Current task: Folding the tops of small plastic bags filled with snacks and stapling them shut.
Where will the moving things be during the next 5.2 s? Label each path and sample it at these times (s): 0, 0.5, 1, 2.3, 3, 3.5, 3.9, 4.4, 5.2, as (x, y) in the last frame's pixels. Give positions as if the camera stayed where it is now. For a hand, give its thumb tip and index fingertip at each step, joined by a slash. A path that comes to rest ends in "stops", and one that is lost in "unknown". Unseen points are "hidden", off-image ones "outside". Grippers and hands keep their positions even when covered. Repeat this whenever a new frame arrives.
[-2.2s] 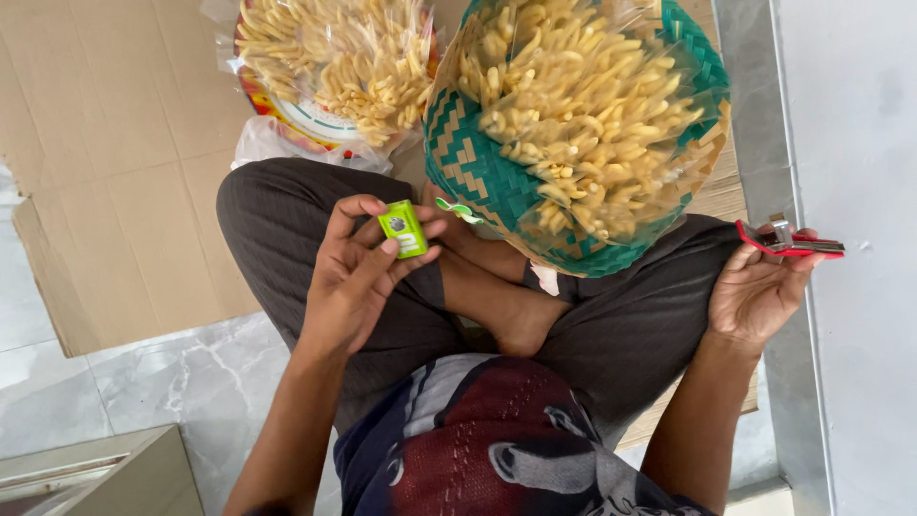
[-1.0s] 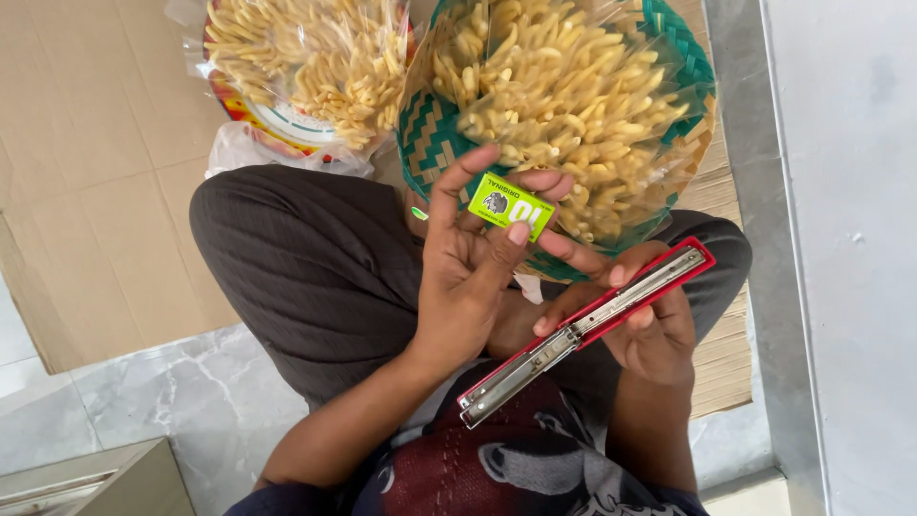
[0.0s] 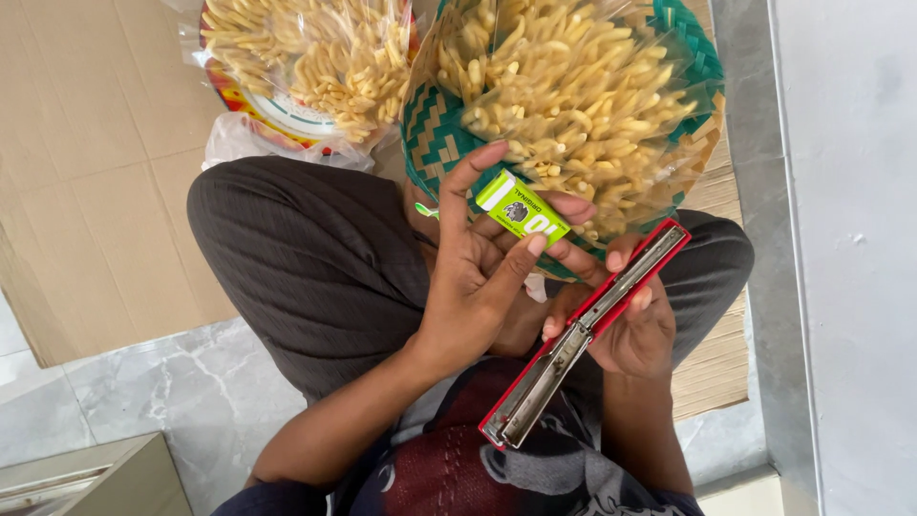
red stapler: (585, 327) (558, 320) (544, 332) (566, 292) (548, 297) (810, 350) (734, 349) (588, 305) (724, 333)
green staple box: (523, 211) (516, 201) (491, 188) (505, 277) (484, 295) (586, 320) hidden hidden hidden
strip of staples: hidden hidden hidden (539, 284) (664, 310) (763, 331) (679, 333) (519, 294) (570, 324)
left hand: (541, 238)/(506, 161) (517, 218)/(522, 186) (496, 216)/(458, 139) (524, 307)/(540, 262) (509, 318)/(513, 275) (591, 345)/(613, 303) (664, 348)/(705, 288) (518, 312)/(517, 286) (552, 339)/(561, 311)
right hand: (639, 295)/(611, 275) (613, 297)/(585, 274) (601, 301)/(570, 280) (553, 262)/(547, 258) (525, 300)/(538, 289) (767, 321)/(783, 320) (730, 340)/(695, 323) (579, 301)/(561, 278) (821, 389)/(766, 316)

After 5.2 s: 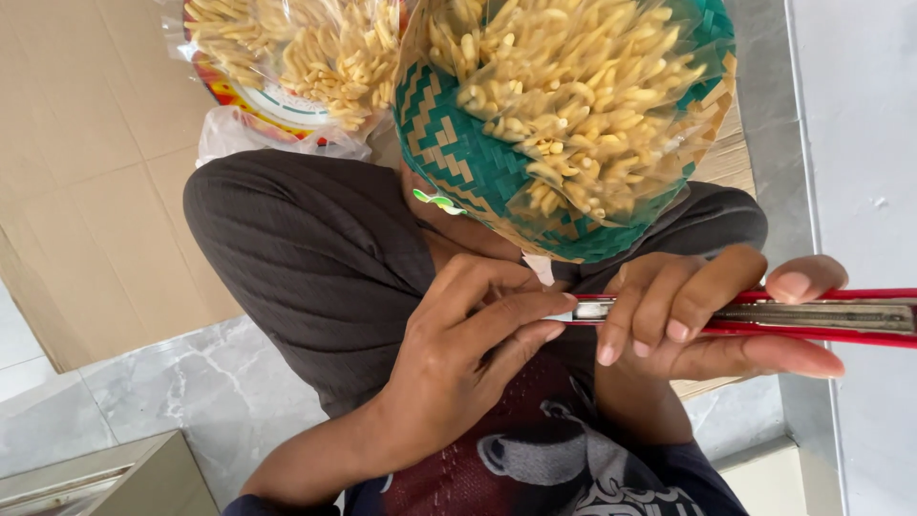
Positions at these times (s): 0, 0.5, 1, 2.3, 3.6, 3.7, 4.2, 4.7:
red stapler: (738, 314) (743, 327) (751, 351) (580, 278) (650, 223) (650, 223) (646, 227) (670, 232)
strip of staples: (576, 311) (597, 322) (595, 342) (505, 256) (546, 214) (542, 212) (534, 219) hidden
left hand: (558, 327)/(566, 298) (572, 332)/(575, 315) (567, 338)/(582, 327) (507, 277)/(516, 212) (530, 218)/(538, 206) (525, 216)/(535, 206) (532, 229)/(532, 213) (495, 203)/(515, 169)
right hand: (842, 368)/(782, 295) (875, 389)/(815, 316) (908, 420)/(846, 345) (589, 313)/(584, 323) (611, 200)/(608, 197) (610, 198)/(608, 196) (608, 206)/(606, 200) (648, 213)/(647, 201)

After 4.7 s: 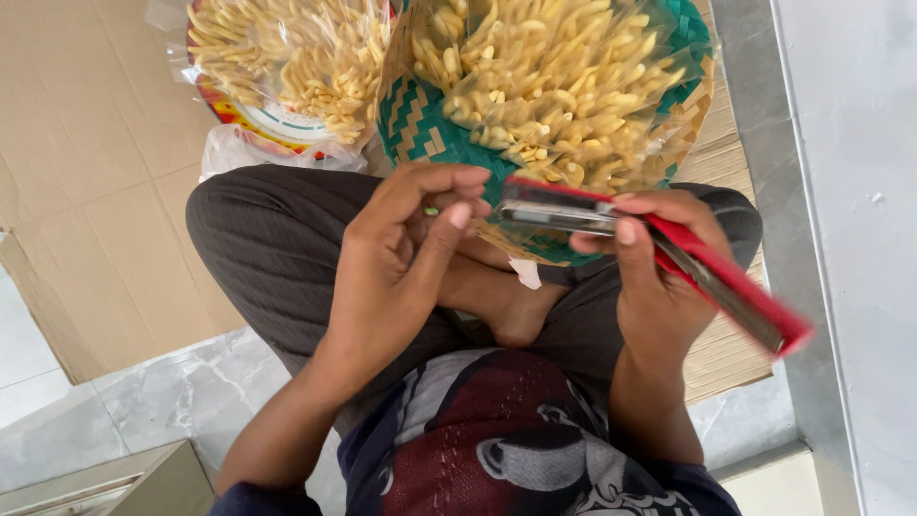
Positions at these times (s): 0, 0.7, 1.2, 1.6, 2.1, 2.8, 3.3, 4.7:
red stapler: (648, 236) (662, 230) (634, 231) (635, 231) (632, 229) (642, 236) (599, 260) (761, 299)
left hand: (470, 214)/(489, 180) (474, 217)/(490, 200) (496, 229)/(503, 206) (518, 238)/(529, 228) (519, 233)/(530, 216) (516, 249)/(514, 234) (530, 273)/(514, 175) (510, 250)/(512, 235)
right hand: (624, 219)/(625, 207) (639, 208)/(656, 204) (607, 204)/(618, 204) (606, 204)/(614, 203) (603, 206)/(612, 204) (617, 209)/(624, 210) (585, 289)/(627, 255) (880, 298)/(777, 287)

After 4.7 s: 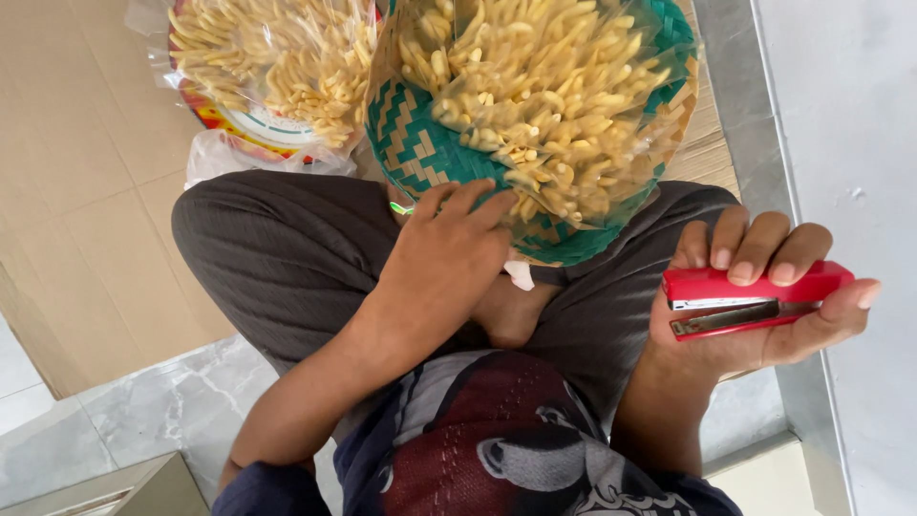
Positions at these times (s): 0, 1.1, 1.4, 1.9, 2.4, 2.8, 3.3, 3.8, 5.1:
red stapler: (752, 295) (674, 193) (632, 150) (749, 121) (698, 101) (685, 83) (630, 120) (638, 113) (638, 122)
small clear snack bag: (562, 193) (551, 173) (545, 145) (511, 161) (543, 168) (541, 178) (526, 199) (539, 178) (534, 191)
left hand: (503, 250)/(504, 236) (572, 211)/(601, 110) (524, 96)/(525, 96) (517, 140)/(511, 124) (537, 159)/(529, 143) (552, 179)/(541, 133) (556, 188)/(564, 132) (552, 180)/(551, 133) (565, 198)/(563, 144)
right hand: (868, 292)/(767, 282) (608, 154)/(621, 157) (580, 104)/(596, 116) (870, 186)/(789, 102) (819, 83)/(708, 109) (753, 31)/(693, 83) (759, 90)/(612, 122) (780, 67)/(667, 86) (780, 95)/(655, 103)

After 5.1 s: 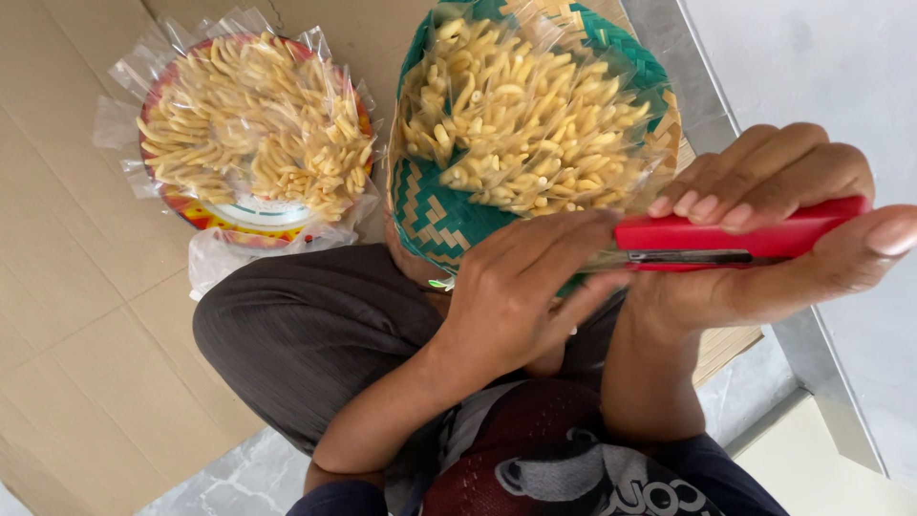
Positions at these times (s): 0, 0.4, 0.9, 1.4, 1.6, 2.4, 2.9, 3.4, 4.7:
red stapler: (734, 241) (719, 262) (752, 244) (807, 190) (788, 210) (757, 222) (754, 221) (757, 218) (764, 226)
small clear snack bag: (590, 267) (605, 280) (617, 249) (224, 108) (241, 140) (244, 138) (245, 134) (249, 124) hidden
left hand: (631, 276)/(619, 228) (631, 281)/(634, 227) (607, 263)/(619, 227) (233, 120)/(215, 95) (252, 168)/(247, 152) (279, 176)/(264, 152) (288, 190)/(209, 136) (256, 137)/(236, 135) (566, 229)/(574, 227)
right hand: (892, 242)/(733, 213) (862, 269)/(715, 246) (858, 294)/(763, 237) (859, 177)/(840, 173) (842, 199)/(814, 200) (828, 215)/(770, 213) (826, 214)/(767, 212) (828, 209)/(769, 208) (834, 212)/(775, 214)

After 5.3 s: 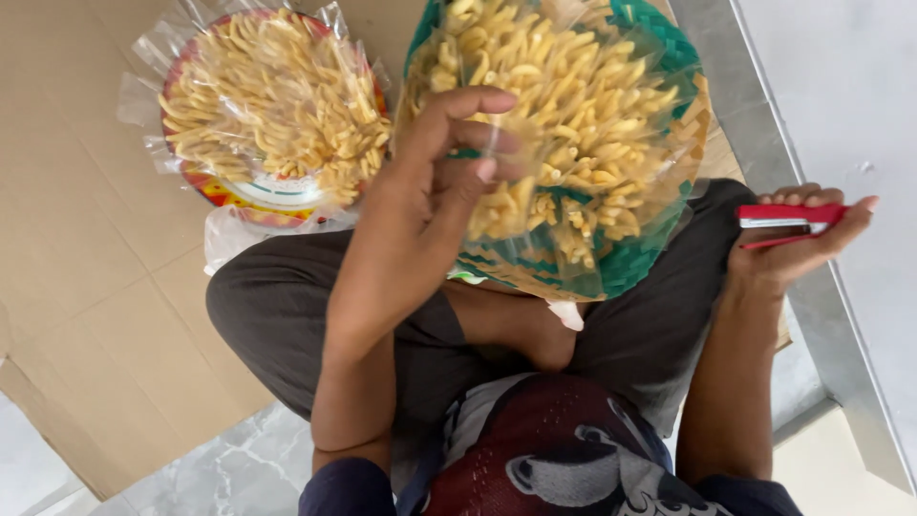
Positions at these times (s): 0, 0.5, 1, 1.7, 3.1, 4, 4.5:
red stapler: (788, 222) (694, 222) (659, 224) (663, 205) (795, 238) (694, 270) (743, 239)
small clear snack bag: (502, 189) (568, 201) (554, 213) (552, 214) (628, 254) (581, 272) (618, 238)
left hand: (487, 160)/(502, 108) (519, 214)/(531, 152) (528, 209)/(528, 176) (504, 193)/(551, 191) (594, 295)/(623, 271) (612, 274)/(615, 220) (613, 251)/(617, 229)
right hand: (875, 211)/(813, 211) (623, 210)/(636, 188) (582, 199)/(594, 204) (605, 171)/(619, 178) outside/(876, 193) (803, 211)/(745, 231) (910, 197)/(802, 204)

